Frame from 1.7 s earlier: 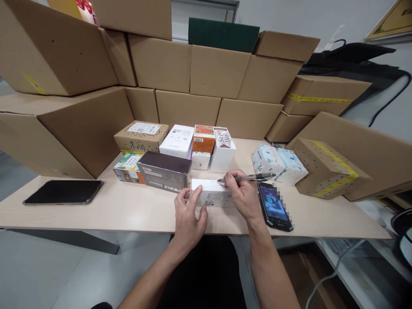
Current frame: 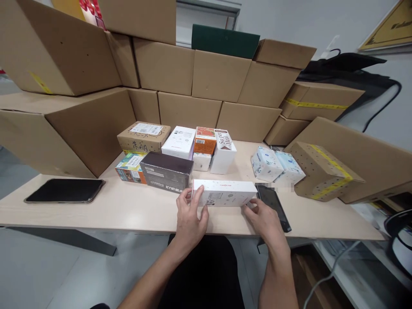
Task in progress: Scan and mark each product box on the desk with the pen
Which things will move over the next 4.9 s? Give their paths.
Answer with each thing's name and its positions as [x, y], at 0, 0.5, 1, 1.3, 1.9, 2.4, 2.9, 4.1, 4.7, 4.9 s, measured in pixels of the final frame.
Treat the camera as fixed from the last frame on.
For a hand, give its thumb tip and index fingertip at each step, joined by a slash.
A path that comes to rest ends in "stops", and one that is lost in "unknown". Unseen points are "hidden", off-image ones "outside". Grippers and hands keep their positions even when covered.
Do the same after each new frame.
flat white product box: [224, 192] [224, 192] [224, 192] [224, 192] [224, 192] [224, 192] [224, 192] [224, 192] [238, 190] [290, 160]
black pen: [262, 197] [249, 209] stops
black handheld scanner: [274, 204] [269, 204] [286, 211] [255, 230] [227, 235] [226, 223] [230, 225] [276, 208] [283, 218] [283, 218]
left hand: [202, 206]/[202, 187] [202, 206]/[202, 187] [203, 213]/[204, 196] [212, 218]/[213, 194] [211, 225]/[218, 196] [212, 225]/[214, 194] [213, 224]/[214, 195] [197, 210]/[195, 195] stops
right hand: [246, 205]/[248, 204] [258, 208]/[279, 200] [266, 217]/[302, 212] [237, 229]/[270, 213] [223, 229]/[253, 213] [221, 225]/[251, 212] [220, 226]/[251, 213] [265, 212]/[284, 205] [263, 198]/[266, 187] [308, 182]/[305, 183]

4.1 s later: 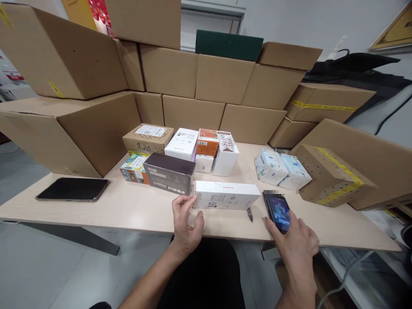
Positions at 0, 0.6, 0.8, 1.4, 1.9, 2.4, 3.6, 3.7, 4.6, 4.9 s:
flat white product box: [227, 195] [239, 192] [293, 163] stops
black handheld scanner: [279, 212] [286, 221] stops
white Super Meal box: [226, 153] [226, 153] [226, 153] [226, 153] [225, 156] [235, 191] [229, 196] [230, 197] [230, 206] [233, 195]
left hand: [198, 212]/[196, 196] [197, 210]/[195, 195] [198, 211]/[195, 195] [198, 211]/[198, 197] [197, 209]/[200, 197] [199, 207]/[199, 192] [204, 216]/[205, 187] [206, 216]/[206, 188] [197, 208]/[192, 189] [201, 212]/[197, 190]
right hand: [269, 216]/[288, 210] [266, 202]/[270, 191] [313, 186]/[311, 187] [277, 170]/[293, 162] [225, 159]/[236, 150] [261, 198]/[269, 179] [257, 182]/[250, 173] [256, 180]/[250, 173] [244, 220]/[247, 188] [246, 209]/[247, 211]

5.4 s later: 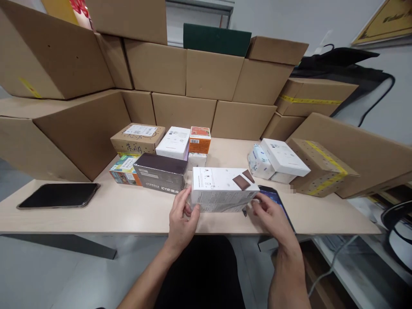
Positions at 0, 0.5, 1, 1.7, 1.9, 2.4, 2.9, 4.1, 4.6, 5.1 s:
black pen: [245, 212] [261, 195] [277, 177] [255, 173] [256, 173] [280, 178] hidden [246, 208] stops
black handheld scanner: [276, 203] [276, 203] [276, 203] [276, 203] [276, 203] [276, 203] [276, 203] [289, 221] [245, 241] [235, 234]
white Super Meal box: [223, 189] [224, 189] [220, 188] [217, 188] [217, 187] [220, 189] [222, 190] [209, 189] stops
left hand: [196, 205]/[191, 186] [195, 205]/[189, 186] [196, 204]/[191, 187] [197, 205]/[192, 188] [196, 205]/[192, 188] [196, 205]/[192, 188] [197, 205]/[191, 187] [191, 211]/[183, 196] [223, 229]/[221, 201] [226, 224]/[221, 192]
right hand: [251, 200]/[248, 196] [253, 204]/[250, 199] [246, 171]/[242, 177] [231, 173]/[232, 182] [232, 172]/[232, 181] [252, 166]/[249, 175] [249, 200]/[250, 201] [275, 221]/[310, 214] [233, 222]/[268, 206] [229, 222]/[263, 205]

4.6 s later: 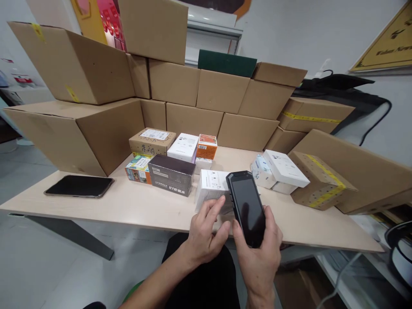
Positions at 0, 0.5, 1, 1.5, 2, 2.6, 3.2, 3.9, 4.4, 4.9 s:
black handheld scanner: [247, 209] [240, 205] [241, 203] [273, 206] [280, 217] [275, 214] stops
white Super Meal box: [218, 189] [218, 189] [218, 189] [218, 189] [218, 189] [225, 189] [240, 173] [250, 162] stops
small orange box: [207, 147] [207, 147] [207, 147] [207, 147] [207, 147] [207, 147] [207, 147] [204, 144] [222, 184] [216, 202]
left hand: [226, 225]/[225, 198] [229, 220]/[226, 192] [230, 221]/[225, 191] [199, 207]/[195, 188] [201, 208]/[198, 190] [200, 205]/[196, 188] [200, 206]/[197, 189] [200, 206]/[199, 191] [202, 206]/[201, 192] [200, 200]/[202, 191]
right hand: [235, 220]/[267, 206] [232, 220]/[263, 205] [233, 220]/[263, 204] [258, 216]/[296, 210] [273, 221]/[298, 217] [243, 197]/[243, 172] unknown

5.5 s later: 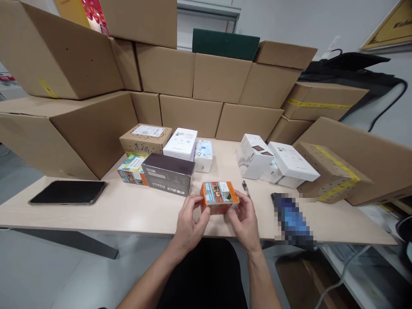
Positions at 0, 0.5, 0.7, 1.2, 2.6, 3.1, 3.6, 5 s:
black pen: [247, 191] [247, 191] [247, 191] [247, 194] [244, 182] [243, 184] [265, 186] [242, 195]
small orange box: [220, 197] [219, 195] [211, 199] [217, 198] [217, 197] [217, 197] [219, 197] [221, 196]
left hand: [207, 208]/[205, 199] [213, 215]/[207, 190] [211, 215]/[210, 196] [211, 213]/[208, 195] [210, 212]/[214, 199] [209, 212]/[213, 199] [209, 211]/[213, 199] [209, 210]/[211, 192]
right hand: [229, 208]/[235, 193] [234, 207]/[238, 197] [230, 207]/[228, 200] [246, 197]/[250, 200] [228, 187]/[224, 191] [227, 188]/[223, 192] [249, 183]/[241, 187] [277, 217]/[300, 216]

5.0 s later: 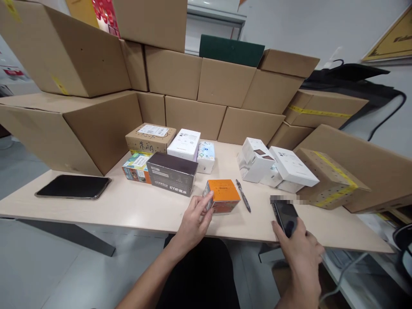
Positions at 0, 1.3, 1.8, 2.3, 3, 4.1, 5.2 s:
black handheld scanner: [287, 218] [230, 208] [230, 209] [230, 207] [277, 217] [274, 219] [274, 219]
small orange box: [222, 196] [209, 191] [209, 191] [209, 191] [222, 195] [217, 199] [234, 162]
left hand: [210, 209]/[213, 192] [211, 215]/[213, 195] [212, 215]/[214, 194] [212, 216]/[214, 194] [212, 214]/[209, 189] [207, 207]/[203, 184] [211, 212]/[214, 203]
right hand: [276, 219]/[298, 219] [220, 220]/[244, 204] [219, 221]/[243, 205] [220, 220]/[245, 204] [269, 221]/[289, 215] [226, 214]/[233, 190] [199, 164]/[201, 155]

